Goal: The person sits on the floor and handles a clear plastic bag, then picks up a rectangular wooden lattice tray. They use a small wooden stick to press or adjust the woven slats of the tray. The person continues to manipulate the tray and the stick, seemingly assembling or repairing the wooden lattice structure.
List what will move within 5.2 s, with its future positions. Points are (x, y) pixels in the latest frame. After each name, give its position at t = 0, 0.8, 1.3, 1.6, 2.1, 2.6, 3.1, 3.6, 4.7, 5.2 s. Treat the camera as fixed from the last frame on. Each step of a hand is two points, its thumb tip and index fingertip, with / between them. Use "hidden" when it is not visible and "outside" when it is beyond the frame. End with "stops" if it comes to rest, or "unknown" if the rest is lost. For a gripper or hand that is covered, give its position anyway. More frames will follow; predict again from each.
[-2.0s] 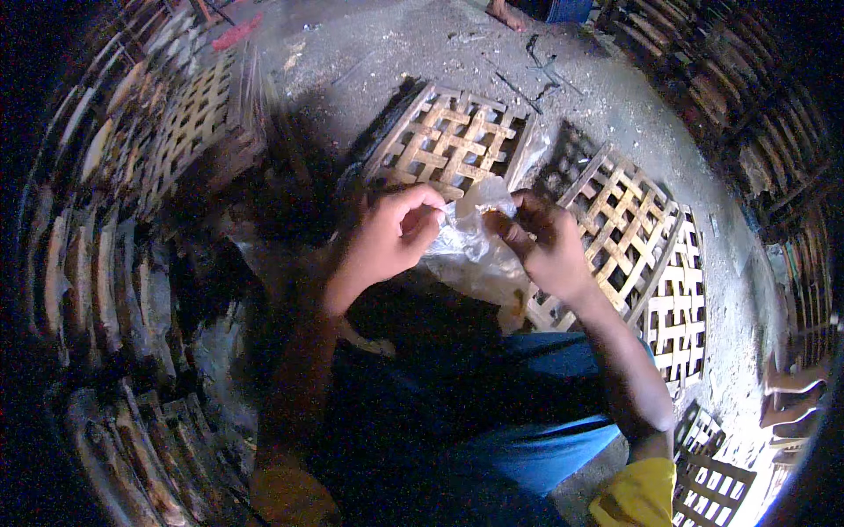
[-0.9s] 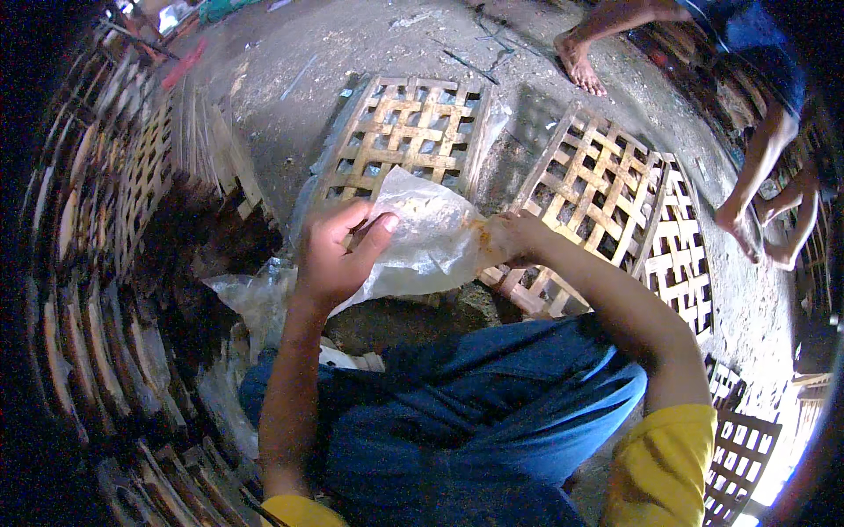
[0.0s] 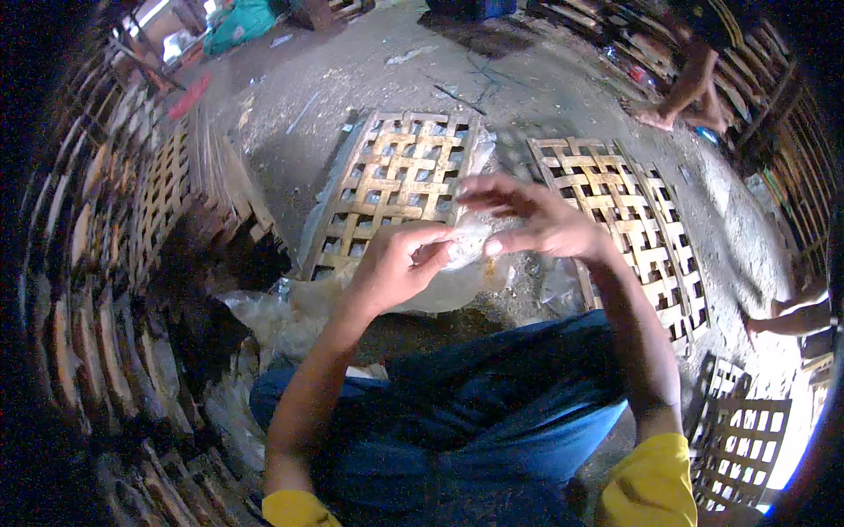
clear plastic sheet: (455, 270) (468, 256) (467, 248) (467, 267) (439, 238) (467, 261) (428, 229) (459, 263) (424, 221) (439, 232)
left hand: (453, 250)/(446, 244) (475, 204)/(471, 201) (466, 194)/(465, 185) (491, 212)/(482, 209) (430, 170)/(423, 172) (482, 200)/(476, 194) (399, 159)/(394, 161) (485, 195)/(470, 197) (386, 151)/(381, 163) (436, 163)/(411, 182)
right hand: (484, 251)/(464, 188) (499, 231)/(498, 224) (527, 251)/(520, 226) (495, 227)/(488, 205) (509, 233)/(507, 224) (494, 225)/(493, 199) (519, 236)/(525, 224) (501, 222)/(497, 183) (523, 231)/(526, 225) (496, 236)/(499, 179)

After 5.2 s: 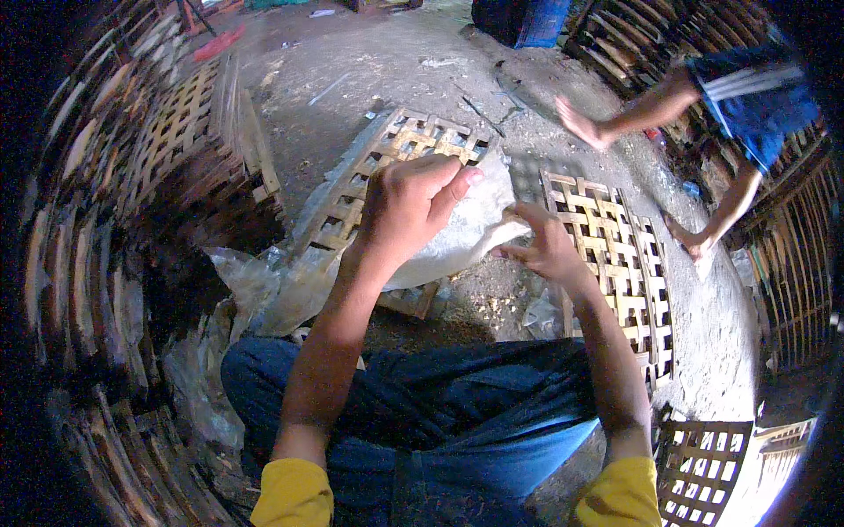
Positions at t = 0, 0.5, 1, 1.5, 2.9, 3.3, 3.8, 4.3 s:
clear plastic sheet: (448, 241) (431, 223) (432, 220) (482, 193) (446, 261) (448, 294) (428, 248) (435, 266)
left hand: (472, 176)/(443, 188) (421, 147)/(416, 154) (416, 140)/(412, 155) (332, 108)/(354, 132) (472, 177)/(469, 166) (506, 221)/(510, 206) (432, 154)/(433, 143) (464, 178)/(463, 164)
right hand: (496, 257)/(509, 205) (516, 264)/(526, 243) (520, 219)/(523, 217) (657, 214)/(661, 211) (517, 252)/(521, 246) (521, 250)/(519, 216) (518, 251)/(520, 240) (507, 252)/(513, 247)

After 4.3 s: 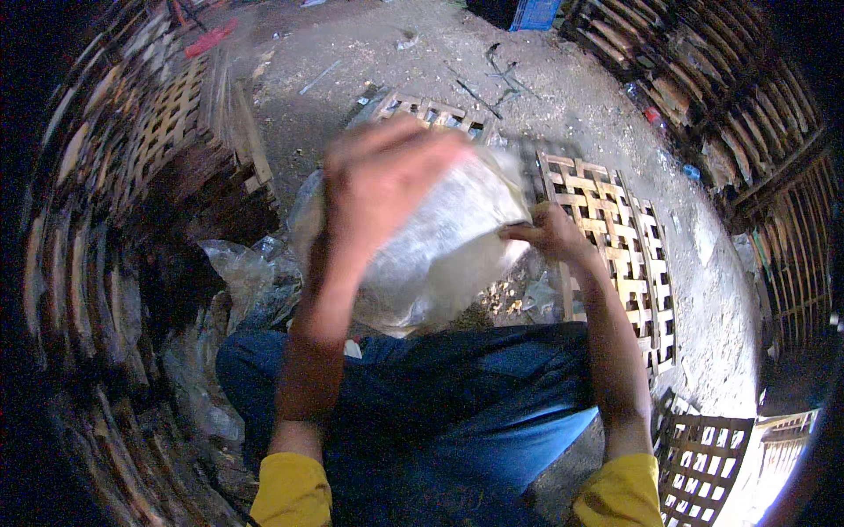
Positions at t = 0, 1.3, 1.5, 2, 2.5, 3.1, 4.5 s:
clear plastic sheet: (429, 250) (391, 172) (454, 222) (457, 253) (386, 195) (405, 212) (363, 246)
left hand: (454, 158)/(452, 143) (336, 103)/(332, 88) (469, 172)/(479, 152) (485, 199)/(494, 180) (240, 84)/(238, 85) (345, 104)/(305, 63) (492, 202)/(500, 188)
right hand: (504, 235)/(510, 230) (536, 239)/(545, 190) (482, 233)/(501, 161) (493, 219)/(489, 191) (516, 213)/(516, 205) (511, 211)/(512, 212) (502, 210)/(500, 203)

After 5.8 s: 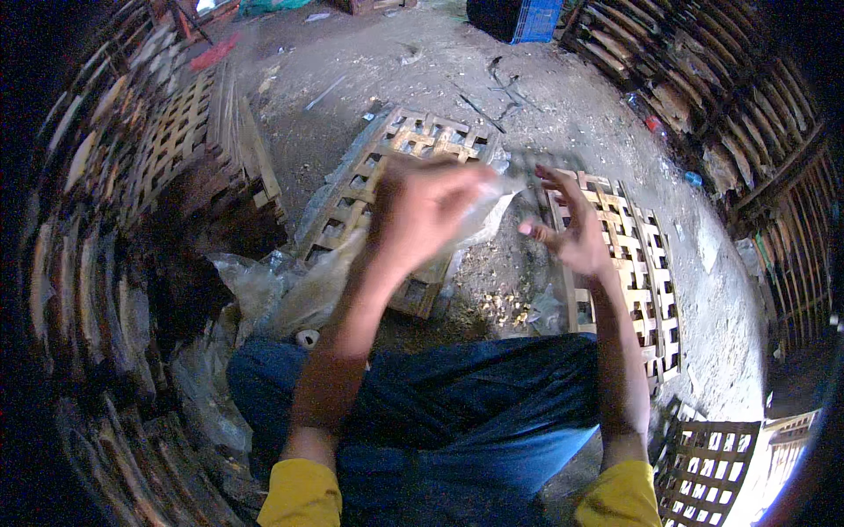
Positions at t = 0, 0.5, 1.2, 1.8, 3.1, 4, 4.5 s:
clear plastic sheet: (356, 263) (422, 217) (408, 194) (393, 199) (447, 254) (344, 130) (410, 202)
left hand: (469, 190)/(479, 175) (419, 151)/(420, 139) (356, 121)/(360, 122) (320, 108)/(329, 112) (454, 199)/(460, 135) (372, 53)/(396, 2) (450, 135)/(454, 97)
right hand: (521, 228)/(539, 172) (550, 221)/(557, 200) (546, 222)/(554, 193) (549, 211)/(549, 203) (504, 238)/(498, 219) (371, 247)/(367, 241) (436, 255)/(438, 254)

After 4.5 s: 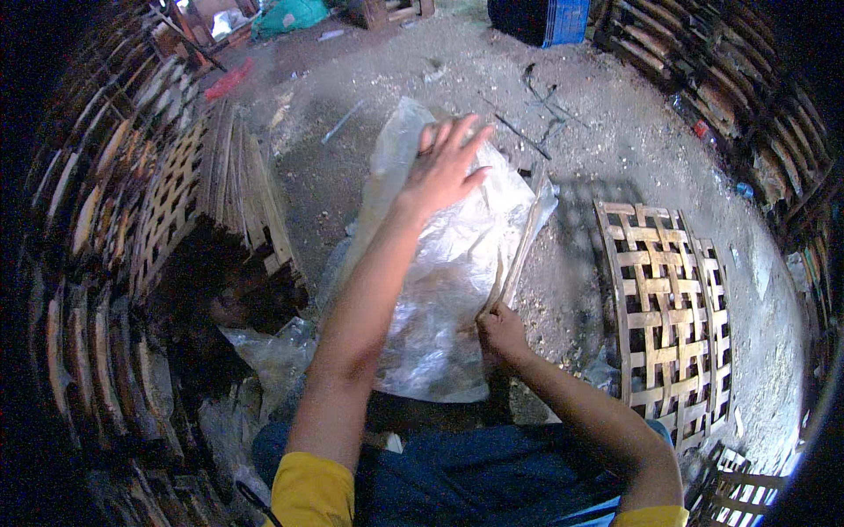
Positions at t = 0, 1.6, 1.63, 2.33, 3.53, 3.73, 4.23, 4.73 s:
woven wooden lattice tray: (653, 310) (659, 324) (656, 320) (750, 182) (436, 265) stops
left hand: (486, 175)/(486, 127) (363, 253)/(346, 248) (364, 254)/(347, 249) (318, 208)/(314, 198) (353, 254)/(337, 256) (348, 269)/(338, 254) (350, 262)/(347, 244) (376, 271)/(371, 242)
right hand: (476, 314)/(478, 310) (605, 295)/(618, 285) (608, 293)/(621, 285) (806, 153)/(795, 145) (510, 262)/(510, 240) (490, 272)/(504, 241) (500, 268)/(508, 239) (466, 313)/(470, 275)

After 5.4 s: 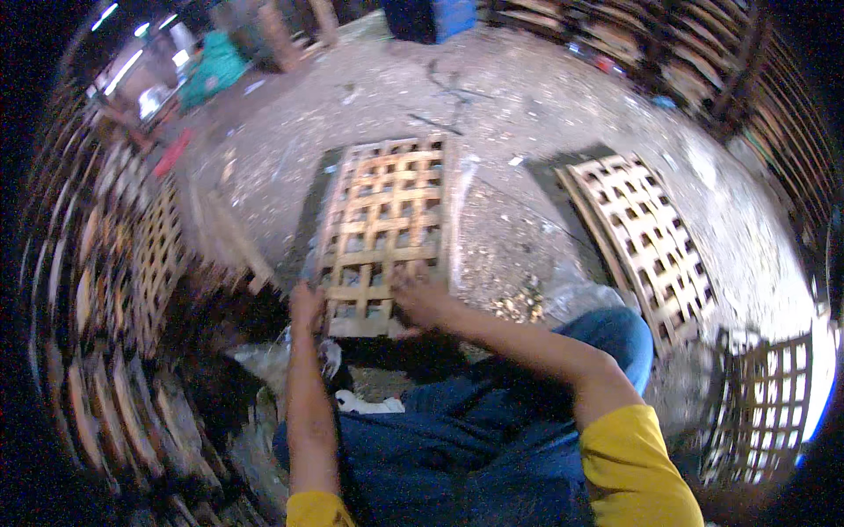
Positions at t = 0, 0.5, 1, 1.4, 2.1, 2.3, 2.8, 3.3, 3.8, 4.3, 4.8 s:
woven wooden lattice tray: (385, 231) (397, 229) (373, 248) stops
clear plastic sheet: (270, 364) (270, 364) (270, 364) (270, 364) (296, 368) (283, 360) (221, 371) (166, 377) (127, 482) (473, 218) (445, 239)
left hand: (330, 283)/(317, 279) (313, 285)/(305, 282) (314, 291)/(308, 288) (271, 291)/(264, 285) (267, 356)/(261, 351) (251, 337)/(248, 335) (185, 325)/(182, 318) (144, 333)/(136, 326) (261, 183)/(265, 176) (439, 187)/(441, 173) (378, 186)/(379, 175)
right hand: (403, 324)/(399, 283) (396, 328)/(383, 305) (401, 335)/(385, 310) (410, 333)/(393, 295) (500, 278)/(497, 247) (494, 268)/(491, 239) (494, 270)/(490, 240) (491, 272)/(489, 244) (491, 226)/(489, 206) (493, 218)/(492, 161) (527, 194)/(518, 180)

